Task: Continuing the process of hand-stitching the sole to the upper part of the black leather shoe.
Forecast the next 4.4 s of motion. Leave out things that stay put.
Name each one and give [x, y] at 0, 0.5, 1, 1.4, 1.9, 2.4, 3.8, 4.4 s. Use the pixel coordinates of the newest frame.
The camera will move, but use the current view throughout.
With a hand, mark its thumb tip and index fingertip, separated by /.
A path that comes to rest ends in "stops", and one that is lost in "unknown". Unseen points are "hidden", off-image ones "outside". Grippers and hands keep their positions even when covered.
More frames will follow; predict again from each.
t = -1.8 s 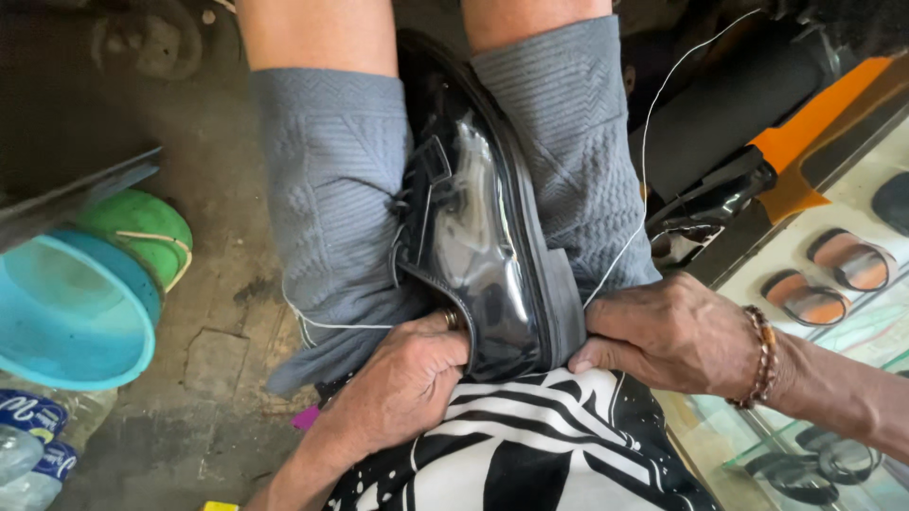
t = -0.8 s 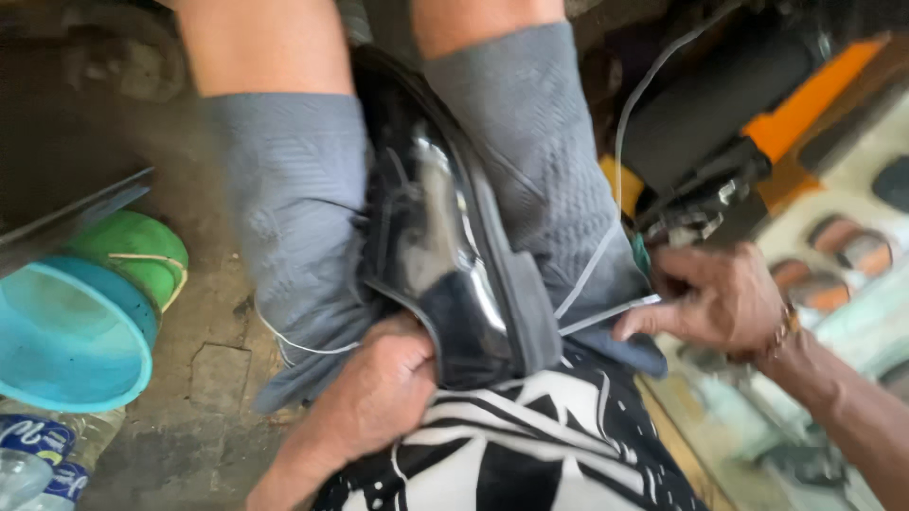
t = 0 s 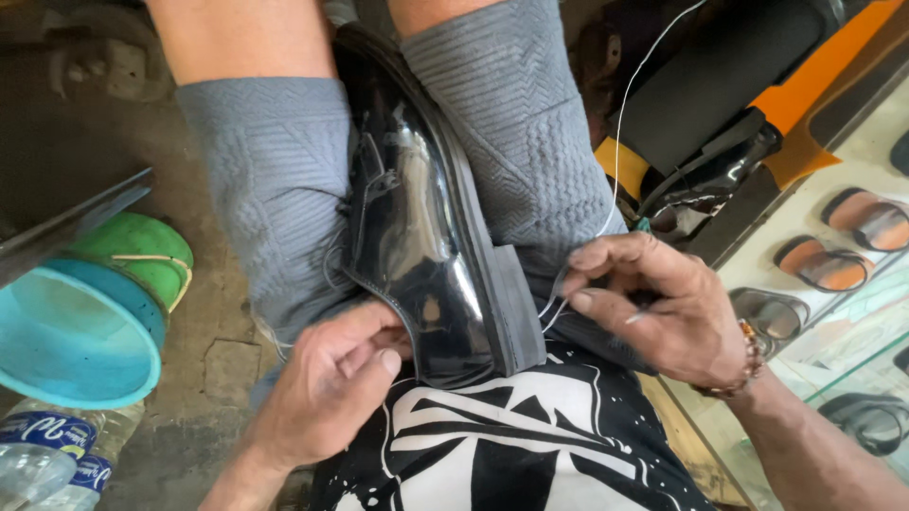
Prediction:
wooden-handled stitching awl: [639, 305] [637, 342] [635, 387] [614, 372] hidden hidden [514, 378] [514, 373]
white stitching thread: [562, 291] [577, 268] [587, 270] [599, 254] [622, 327] [603, 365] [580, 290] [577, 286]
left hand: [400, 359]/[443, 333] [501, 366]/[500, 327] [481, 370]/[464, 336] [366, 425]/[358, 435] [293, 365]/[303, 392] [303, 368]/[311, 402] [195, 306]/[175, 355] [165, 305]/[146, 342]
right hand: [577, 311]/[578, 273] [608, 366]/[597, 349] [588, 330]/[614, 276] [556, 311]/[590, 279] outside/[871, 333] outside/[893, 262] [465, 378]/[523, 364] [465, 383]/[529, 365]

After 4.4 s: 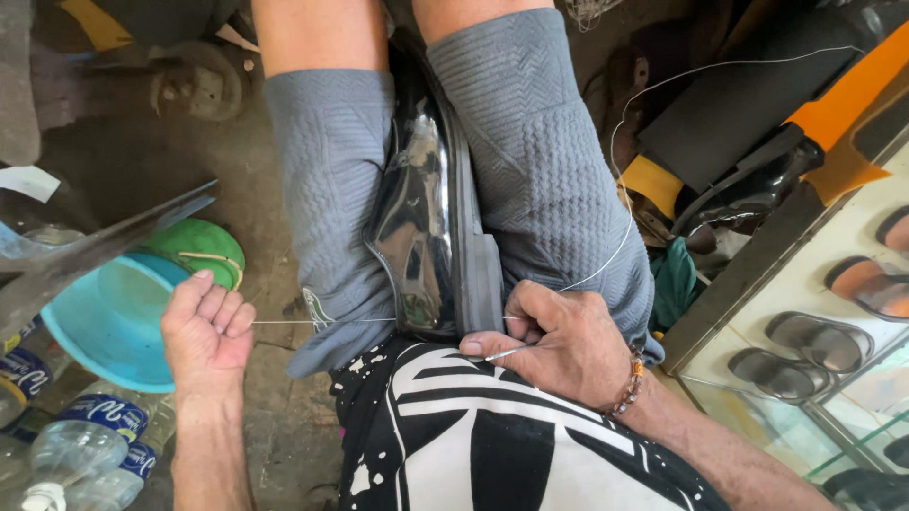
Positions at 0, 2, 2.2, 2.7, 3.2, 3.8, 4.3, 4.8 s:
black leather shoe: [433, 210] hidden hidden hidden [457, 217] [447, 226] [446, 227] [437, 228]
wooden-handled stitching awl: [520, 349] outside outside outside outside [645, 326] [639, 324] [616, 340]
white stitching thread: [589, 277] [573, 245] stops
right hand: [473, 355]/[536, 344] outside outside outside outside [643, 359]/[629, 327] [629, 356]/[615, 327] [617, 366]/[581, 335]

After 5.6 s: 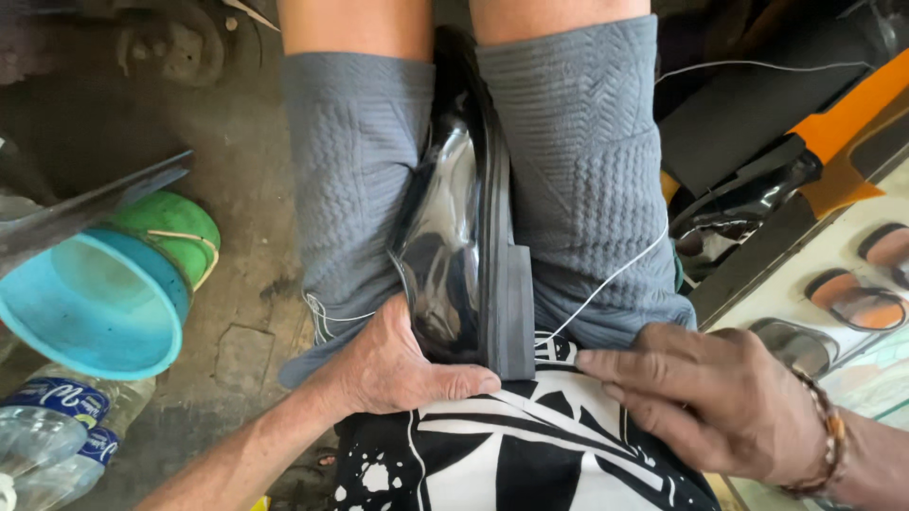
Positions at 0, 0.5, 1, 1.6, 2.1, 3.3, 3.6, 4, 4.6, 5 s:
black leather shoe: [463, 227] [463, 220] [461, 218] [458, 213] [488, 217] [497, 225] [501, 234] [500, 230] [491, 231] [496, 244]
wooden-handled stitching awl: [604, 369] [574, 358] [558, 351] [578, 351] [609, 321] [656, 293] [656, 298] [657, 298] [623, 328] [630, 325]
white stitching thread: [611, 278] [611, 278] [611, 278] [611, 278] [611, 278] [653, 242] [649, 233] [649, 231] [638, 238] [638, 242]
left hand: [495, 383]/[484, 321] [491, 375]/[486, 307] [487, 368]/[488, 317] [487, 359]/[489, 298] [427, 349]/[421, 286] [420, 344]/[423, 346] [518, 330]/[538, 311] [528, 338]/[545, 328] [494, 334]/[509, 352] [509, 345]/[529, 361]
right hand: [627, 399]/[584, 358] [598, 394]/[560, 351] [576, 384]/[542, 342] [566, 375]/[545, 357] [620, 355]/[605, 315] [651, 325]/[630, 301] [650, 329]/[627, 302] [650, 331]/[626, 304] [602, 368]/[626, 342] [589, 373]/[626, 356]

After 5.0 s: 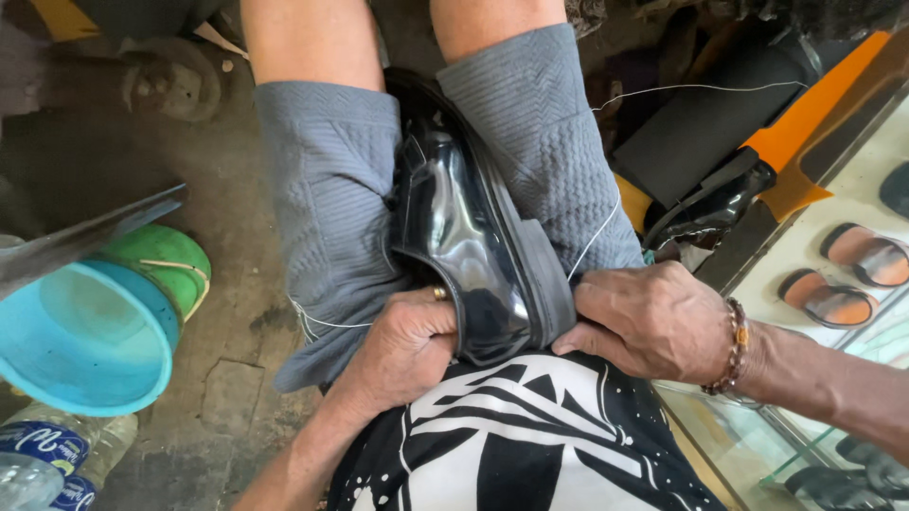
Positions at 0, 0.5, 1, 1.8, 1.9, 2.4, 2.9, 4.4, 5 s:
wooden-handled stitching awl: [596, 304] [604, 300] [603, 294] [594, 300] [597, 297] [638, 277] [681, 310] [681, 309] [618, 327]
white stitching thread: [598, 231] [605, 230] [608, 227] [612, 227] [615, 224] [607, 229] [607, 234] [597, 255] [604, 228]
left hand: [486, 327]/[505, 340] [500, 332]/[518, 339] [498, 325]/[516, 339] [471, 326]/[495, 340] [466, 329]/[483, 343] [496, 315]/[494, 328] [475, 312]/[458, 333] [471, 342]/[461, 333] [390, 351]/[396, 351]
right hand: [562, 349]/[595, 333] [579, 341]/[613, 316] [581, 335]/[617, 309] [577, 342]/[602, 311] [578, 341]/[606, 308] [595, 328]/[647, 293] [651, 355]/[661, 333] [652, 333]/[643, 321] [570, 283]/[584, 246]

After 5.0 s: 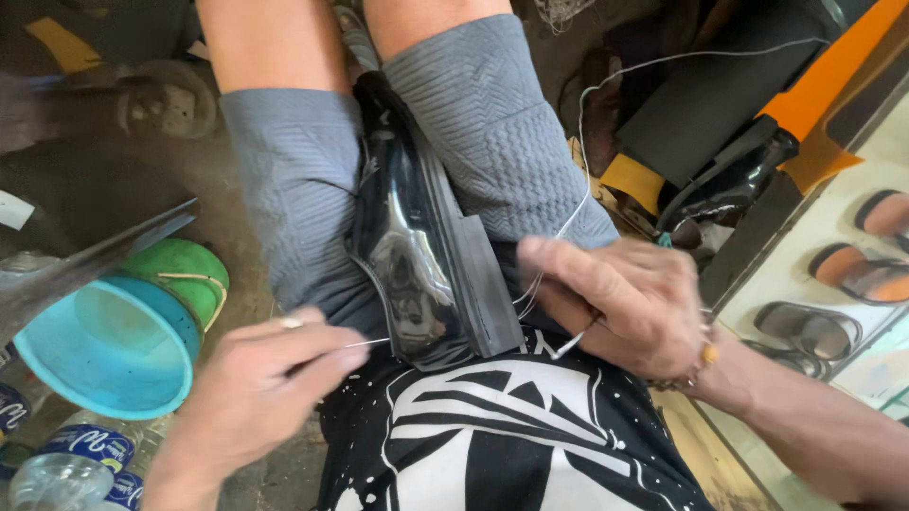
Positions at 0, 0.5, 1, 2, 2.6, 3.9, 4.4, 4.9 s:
black leather shoe: [426, 241] [426, 241] [426, 241] [426, 241] [417, 231] hidden hidden [388, 238]
wooden-handled stitching awl: [585, 329] hidden hidden [493, 369] [525, 341] outside outside outside
white stitching thread: [565, 227] [602, 290] [537, 269] [560, 266] [568, 251] [529, 220] stops
left hand: [361, 362]/[369, 361] [286, 325]/[289, 353] [308, 318]/[304, 345] [156, 298]/[165, 343] [200, 325]/[181, 329] unknown

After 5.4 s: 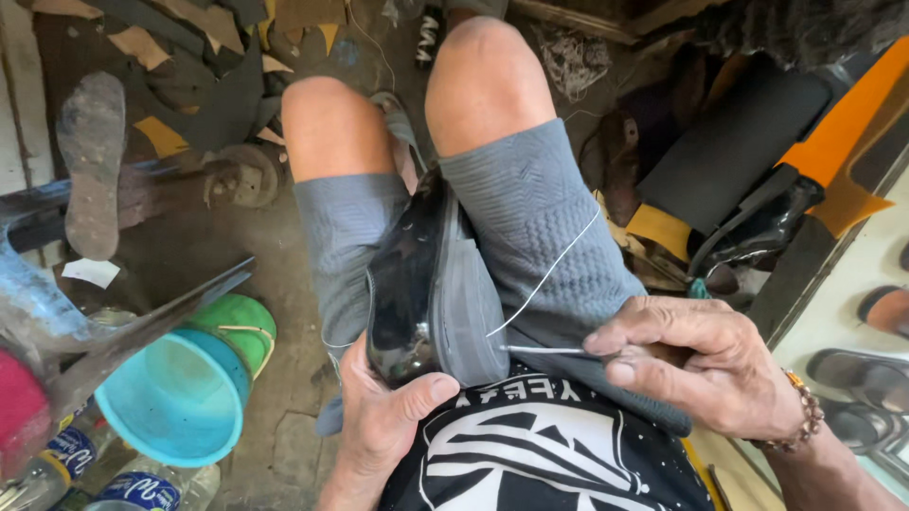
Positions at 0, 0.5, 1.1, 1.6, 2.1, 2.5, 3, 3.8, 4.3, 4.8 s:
black leather shoe: [430, 291] [432, 289] [450, 290] [434, 288] [429, 279] [421, 271] [416, 269] [418, 266] [419, 262] [438, 258]
wooden-handled stitching awl: [611, 352] [607, 355] [604, 371] [599, 366] [586, 365] [573, 357] [555, 363] [552, 351] [552, 357] hidden
left hand: [454, 387]/[432, 339] [454, 388]/[434, 339] [489, 402]/[469, 355] [471, 394]/[467, 369] [464, 385]/[458, 366] [459, 378]/[462, 357] [456, 373]/[465, 352] [459, 369]/[468, 350] [460, 364]/[472, 343] [463, 366]/[479, 325]
right hand: [616, 382]/[596, 353] [608, 384]/[588, 355] [629, 397]/[580, 364] [605, 388]/[573, 373] [589, 375]/[556, 380] [570, 376]/[539, 374] [572, 375]/[544, 377] [562, 363]/[532, 368] [553, 367]/[543, 380] [593, 316]/[550, 298]

